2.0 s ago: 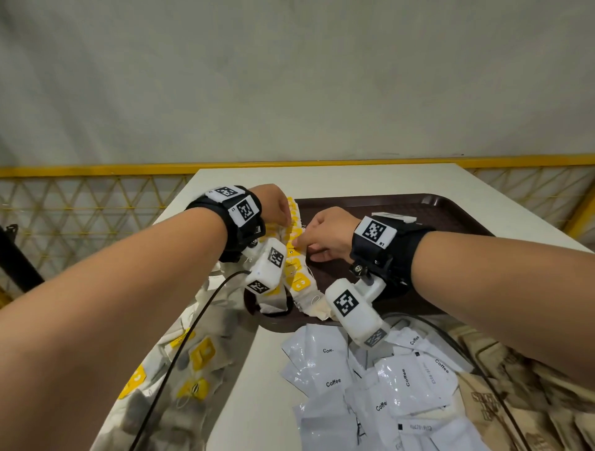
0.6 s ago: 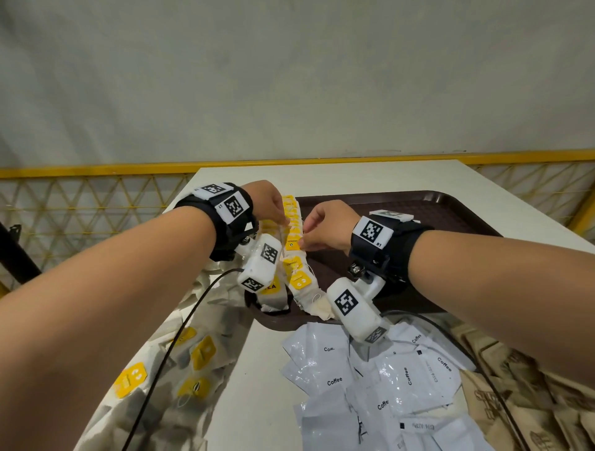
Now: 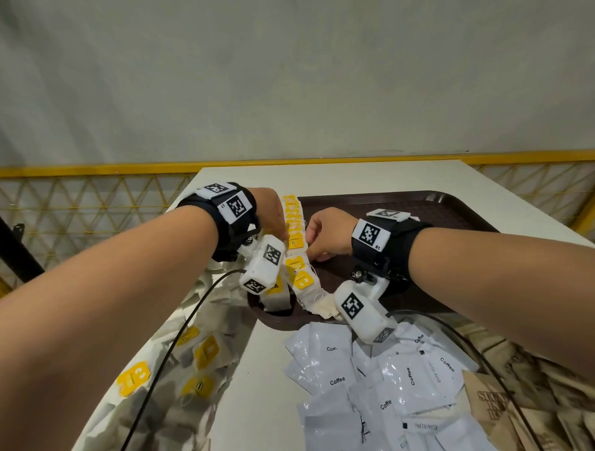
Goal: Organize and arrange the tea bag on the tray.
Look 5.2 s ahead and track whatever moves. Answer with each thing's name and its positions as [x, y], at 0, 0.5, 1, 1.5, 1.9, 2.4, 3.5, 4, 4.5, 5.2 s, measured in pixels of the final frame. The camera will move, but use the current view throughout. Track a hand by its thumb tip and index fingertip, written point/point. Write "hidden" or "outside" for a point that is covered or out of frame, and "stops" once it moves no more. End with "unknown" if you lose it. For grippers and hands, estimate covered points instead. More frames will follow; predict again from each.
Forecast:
white tea bag with yellow tag: [306, 284] [306, 284] [308, 289] [319, 293] [307, 281] [307, 283] [305, 284] stops
left hand: [289, 235]/[277, 231] [298, 251]/[287, 245] [294, 247]/[291, 240] [306, 281]/[289, 270] [298, 251]/[299, 246] [295, 270]/[285, 264] [296, 246]/[286, 242] [291, 238]/[282, 238] [294, 247]/[288, 243] [294, 244]/[296, 248]
right hand: [303, 259]/[309, 243] [325, 285]/[328, 273] [332, 297]/[323, 279] [326, 293]/[317, 286] [308, 282]/[303, 270] [316, 287]/[318, 268] [321, 277]/[310, 272] [317, 267]/[308, 256] [306, 269]/[311, 266] [309, 288]/[313, 267]

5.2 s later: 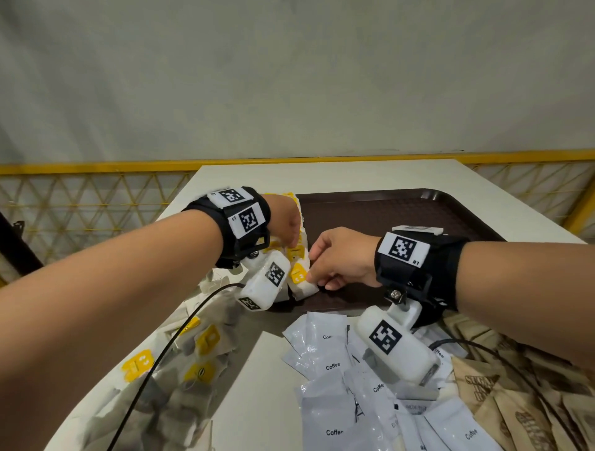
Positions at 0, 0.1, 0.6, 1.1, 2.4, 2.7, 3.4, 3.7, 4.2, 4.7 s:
white tea bag with yellow tag: [301, 280] [300, 275] [298, 272] [299, 270] [299, 270] [299, 269] [299, 270] [295, 269] stops
left hand: [292, 239]/[294, 243] [293, 238]/[297, 244] [297, 250]/[288, 246] [291, 244]/[288, 241] [297, 236]/[290, 237] [299, 236]/[289, 230] [291, 237]/[282, 233] [295, 235]/[291, 241] [294, 245]/[285, 243] [289, 238]/[283, 233]
right hand: [307, 281]/[311, 260] [309, 278]/[311, 256] [309, 273]/[310, 255] [314, 271]/[311, 263] [300, 264]/[309, 255] [297, 273]/[307, 256] [302, 271]/[312, 256] [297, 281]/[310, 263] [297, 282]/[307, 269] [293, 279]/[305, 269]

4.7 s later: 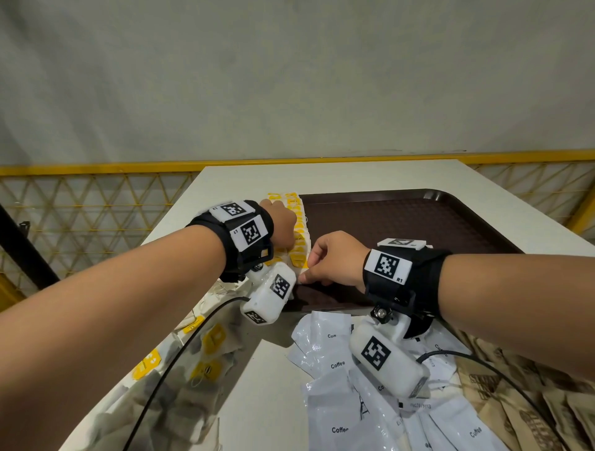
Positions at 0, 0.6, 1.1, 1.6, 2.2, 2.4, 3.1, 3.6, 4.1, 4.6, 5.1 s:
white tea bag with yellow tag: hidden hidden hidden hidden hidden hidden hidden hidden [125, 450] [171, 357] [222, 326]
white tea bag with yellow tag: hidden hidden hidden hidden hidden hidden hidden hidden [212, 342] [223, 336] [241, 331]
left hand: [293, 238]/[286, 233] [292, 215]/[290, 218] [299, 249]/[291, 247] [293, 239]/[287, 236] [298, 247]/[286, 241] [292, 245]/[284, 239] [277, 240]/[292, 226] [271, 232]/[281, 210] outside/[142, 419] [159, 348]/[155, 355] [224, 323]/[221, 318]
right hand: [297, 278]/[309, 269] [297, 274]/[311, 270] [311, 252]/[308, 247] [309, 251]/[308, 245] [311, 253]/[309, 247] [309, 252]/[306, 246] [303, 275]/[296, 262] [298, 269]/[293, 267] [208, 392]/[186, 325] [230, 332]/[231, 323] [242, 333]/[247, 328]

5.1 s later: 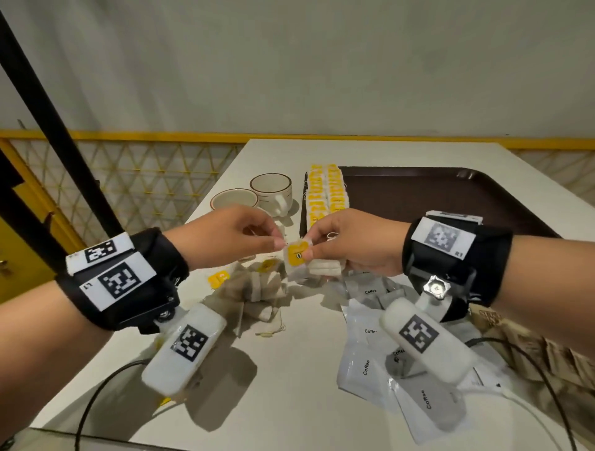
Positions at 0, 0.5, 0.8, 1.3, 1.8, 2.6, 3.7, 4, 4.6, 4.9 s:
white tea bag with yellow tag: [286, 249] [322, 214] [351, 223] [342, 217] [341, 225] [341, 225] [341, 225] [341, 225] hidden hidden
white tea bag with yellow tag: [299, 255] [357, 252] [378, 241] [346, 232] [341, 239] [339, 238] [339, 240] [344, 236] stops
white tea bag with yellow tag: [324, 268] [311, 267] stops
left hand: [289, 246]/[285, 245] [321, 209]/[316, 206] [352, 220]/[347, 213] [337, 208]/[337, 206] [328, 243]/[334, 241] [328, 222]/[318, 220] [317, 226]/[310, 220] [314, 215]/[312, 209] [322, 231]/[322, 233] [325, 220]/[319, 212]
right hand: [300, 257]/[302, 256] [370, 251]/[345, 251] [378, 241]/[370, 239] [343, 229]/[344, 223] [344, 246]/[338, 252] [347, 237]/[335, 247] [346, 236]/[333, 240] [345, 204]/[335, 205] [329, 206]/[316, 205] [343, 226]/[337, 226]

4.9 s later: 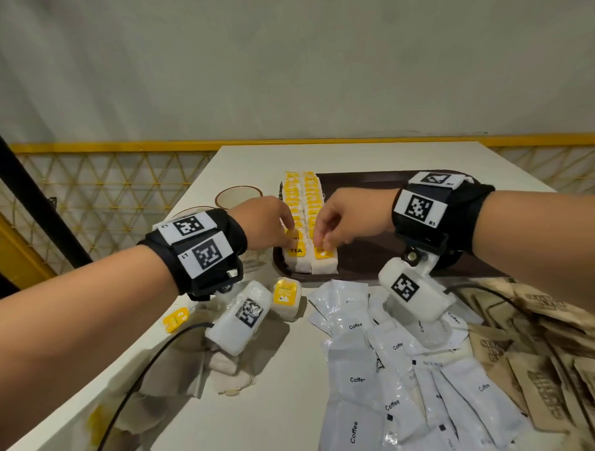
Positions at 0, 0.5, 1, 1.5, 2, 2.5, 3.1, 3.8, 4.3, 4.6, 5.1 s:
white tea bag with yellow tag: [324, 258] [324, 260] [302, 271] [302, 271] [302, 271] hidden hidden hidden hidden hidden hidden
small bunch of tea bags: [130, 413] [130, 413] [130, 413] [139, 418] [206, 257] [374, 215] [364, 244] [362, 252] [361, 256] [365, 247] [343, 230]
handful of tea bags: hidden hidden [229, 325] [216, 330] [291, 224] [420, 205] [444, 234] [450, 245] [436, 273] [427, 285] [426, 290]
white tea bag with yellow tag: hidden hidden hidden hidden hidden [372, 180] [373, 207] [391, 221] [389, 240] [387, 252] [385, 271]
white tea bag with yellow tag: hidden hidden hidden hidden hidden hidden hidden [383, 269] [379, 279] [380, 282] [389, 315]
left hand: [301, 239]/[294, 229] [296, 230]/[293, 225] [121, 413]/[164, 338] [140, 428]/[164, 403] [214, 273]/[208, 257] [376, 198]/[386, 194] [372, 228]/[373, 224] [375, 240]/[380, 237] [376, 248]/[386, 247] [377, 250]/[387, 254] [340, 230]/[342, 220]
right hand: [321, 245]/[314, 246] [320, 261]/[316, 256] [281, 301]/[258, 304] [218, 354]/[203, 317] [284, 219]/[286, 211] [420, 202]/[410, 192] [423, 221]/[419, 212] [465, 189]/[433, 229] [404, 243]/[388, 228] [390, 253]/[372, 248] [387, 269]/[379, 263]

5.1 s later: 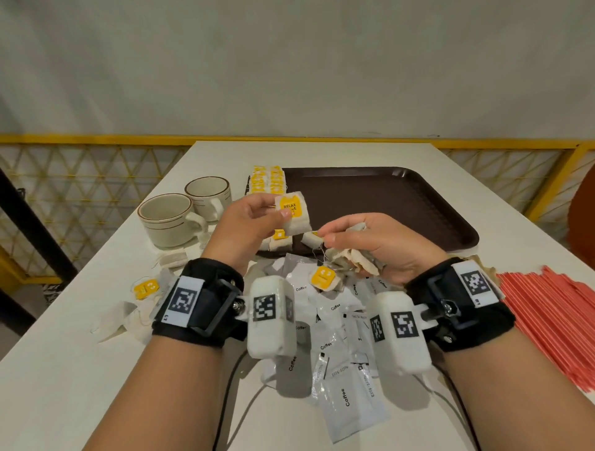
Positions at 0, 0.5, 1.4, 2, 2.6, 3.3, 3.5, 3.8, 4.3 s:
small bunch of tea bags: [293, 212] [292, 209] [303, 232] [309, 220] [315, 227] [294, 216] [295, 225] [296, 228] [299, 244]
handful of tea bags: [354, 258] [356, 275] [363, 240] [350, 236] [353, 239] [372, 253] [363, 258] [367, 266] [358, 229]
white tea bag with yellow tag: [324, 278] [325, 284] [333, 215] [324, 226] [318, 227] hidden hidden hidden hidden
white tea bag with yellow tag: [337, 258] [337, 258] [337, 258] [337, 258] [337, 258] [336, 259] [334, 259] [333, 260] [314, 219]
left hand: [289, 211]/[289, 201] [290, 210]/[276, 195] [304, 219]/[313, 222] [316, 218]/[316, 217] [310, 219]/[310, 213] [277, 220]/[287, 212] [281, 222]/[301, 217] [282, 220]/[303, 217] [304, 214]/[314, 229]
right hand: [323, 241]/[318, 236] [320, 277]/[316, 262] [336, 216]/[340, 217] [320, 228]/[319, 214] [326, 222]/[327, 217] [331, 249]/[339, 249] [329, 254]/[336, 253] [326, 260]/[344, 264] [321, 215]/[325, 215]

